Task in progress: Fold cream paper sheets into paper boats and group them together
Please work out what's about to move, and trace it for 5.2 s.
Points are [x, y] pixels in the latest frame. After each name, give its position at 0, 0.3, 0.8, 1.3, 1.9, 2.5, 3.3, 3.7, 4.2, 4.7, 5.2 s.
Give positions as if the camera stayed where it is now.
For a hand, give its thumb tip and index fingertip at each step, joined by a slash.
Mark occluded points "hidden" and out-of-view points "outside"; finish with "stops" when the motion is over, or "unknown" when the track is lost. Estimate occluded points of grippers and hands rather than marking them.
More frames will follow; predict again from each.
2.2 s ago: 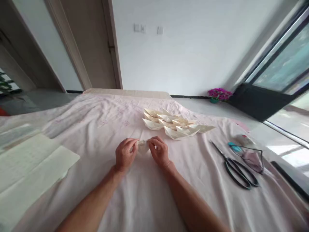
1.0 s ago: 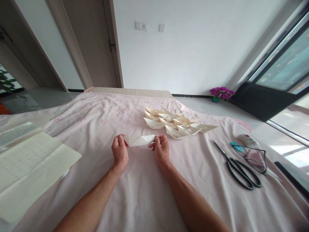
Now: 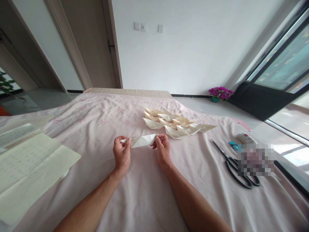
cream paper boat: [141, 140] [140, 140] [142, 141] [140, 146] [141, 148] [140, 144] [142, 142] [141, 142] [142, 145] [143, 149] [142, 150]
left hand: [130, 138]/[126, 139] [131, 138]/[126, 138] [140, 145]/[139, 140] [139, 146]/[138, 149] [138, 148]/[140, 150] [131, 145]/[133, 146] [139, 147]/[135, 137] [133, 142]/[134, 134] [138, 149]/[140, 147] [140, 151]/[140, 150] [140, 151]/[139, 150]
right hand: [157, 136]/[158, 137] [149, 140]/[152, 135] [150, 142]/[151, 138] [144, 147]/[145, 137] [143, 148]/[144, 149] [151, 144]/[149, 142] [145, 147]/[146, 135] [150, 144]/[144, 136] [148, 144]/[143, 144] [147, 146]/[142, 145] [147, 146]/[145, 147]

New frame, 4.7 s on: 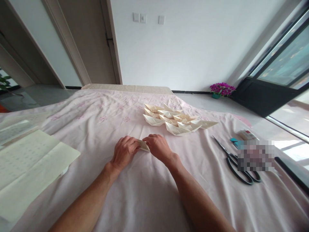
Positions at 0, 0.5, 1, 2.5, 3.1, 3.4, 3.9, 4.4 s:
cream paper boat: [143, 146] [143, 147] [141, 144] [137, 144] [141, 142] [139, 140] [139, 133] [141, 133]
left hand: [140, 148]/[140, 147] [140, 148]/[139, 147] [141, 148]/[139, 149] [135, 141]/[135, 143] [136, 139]/[136, 139] [132, 137]/[132, 139] [122, 126]/[133, 127] [140, 137]/[142, 129]
right hand: [148, 143]/[143, 142] [147, 143]/[145, 144] [146, 142]/[146, 143] [141, 145]/[142, 148] [156, 144]/[149, 133] [155, 145]/[146, 134] [142, 139]/[144, 141] [142, 138]/[141, 140]

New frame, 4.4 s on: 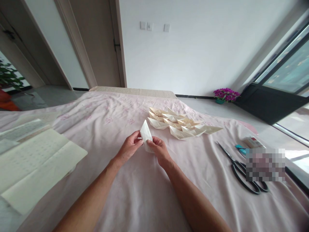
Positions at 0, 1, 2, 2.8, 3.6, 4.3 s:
cream paper boat: [146, 135] [140, 136] [141, 139] [144, 145] [147, 143] [144, 141]
left hand: [145, 139]/[148, 132] [138, 141]/[140, 140] [140, 143]/[140, 135] [140, 143]/[142, 143] [141, 141]/[142, 140] [138, 147]/[141, 140]
right hand: [148, 140]/[146, 143] [143, 146]/[143, 147] [146, 146]/[144, 146] [148, 148]/[148, 145] [159, 145]/[153, 136] [150, 149]/[148, 147]

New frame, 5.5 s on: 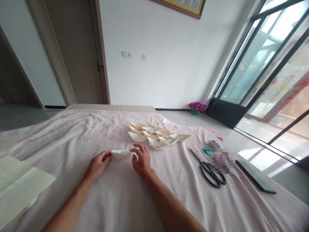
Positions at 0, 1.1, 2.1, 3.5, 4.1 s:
tan printed paper boat: hidden [173, 132] [122, 146] [117, 143] [117, 145]
tan printed paper boat: [138, 126] [138, 126] [138, 126] [125, 128] hidden
left hand: [111, 158]/[113, 153] [126, 145]/[127, 142] [123, 139]/[124, 137] [114, 136]/[118, 135] [116, 140]/[117, 136]
right hand: [136, 157]/[131, 151] [170, 130]/[170, 130] [153, 124]/[151, 125] [128, 126]/[128, 127] [139, 127]/[138, 128]

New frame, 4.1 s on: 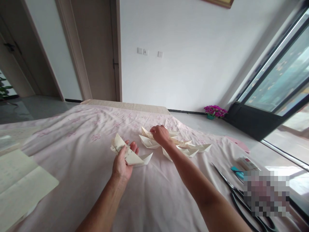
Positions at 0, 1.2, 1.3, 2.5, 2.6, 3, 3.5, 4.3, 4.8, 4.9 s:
tan printed paper boat: [127, 153] [141, 163] [141, 163] [145, 164] [145, 164] [147, 165] [170, 191] hidden hidden hidden
tan printed paper boat: [148, 134] [140, 157] [141, 157] hidden hidden hidden hidden hidden hidden hidden
tan printed paper boat: hidden [179, 143] [180, 143] [145, 161] [145, 161] hidden hidden hidden hidden hidden
tan printed paper boat: hidden [167, 143] [167, 143] [165, 142] [166, 142] [145, 158] hidden hidden hidden hidden
left hand: [126, 146]/[128, 142] [146, 153]/[144, 150] [146, 153]/[146, 151] [151, 160]/[150, 159] [150, 159]/[150, 158] [150, 160]/[149, 154] [174, 183]/[177, 175] [173, 202]/[173, 194] [173, 196]/[176, 194] [171, 192]/[174, 191]
right hand: [153, 132]/[151, 133] [185, 142]/[182, 139] [187, 144]/[184, 142] [171, 143]/[170, 143] [171, 142]/[171, 143] [153, 162]/[154, 164] [166, 179]/[164, 175] unknown

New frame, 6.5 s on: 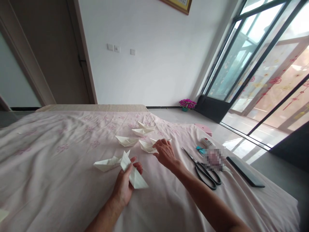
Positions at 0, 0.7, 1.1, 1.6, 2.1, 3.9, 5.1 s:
cream paper boat: [134, 173] [129, 173] [130, 170] [126, 171] [127, 167] hidden hidden
cream paper boat: [149, 148] [138, 169] hidden hidden hidden hidden hidden
cream paper boat: [161, 145] [161, 145] [157, 144] [125, 169] hidden hidden hidden
cream paper boat: [127, 142] [127, 142] [127, 142] [123, 143] [130, 151] hidden hidden
cream paper boat: [142, 132] [142, 132] [142, 132] [142, 132] [142, 132] [142, 132] [132, 129]
left hand: [134, 163]/[134, 158] [134, 163]/[136, 159] [131, 163]/[128, 157] [126, 162]/[125, 159] [120, 159]/[126, 156] [141, 176]/[145, 174] [138, 176]/[145, 173]
right hand: [154, 153]/[153, 149] [142, 169]/[141, 171] [163, 146]/[162, 142] [130, 144]/[129, 141] [132, 156]/[131, 145] unknown

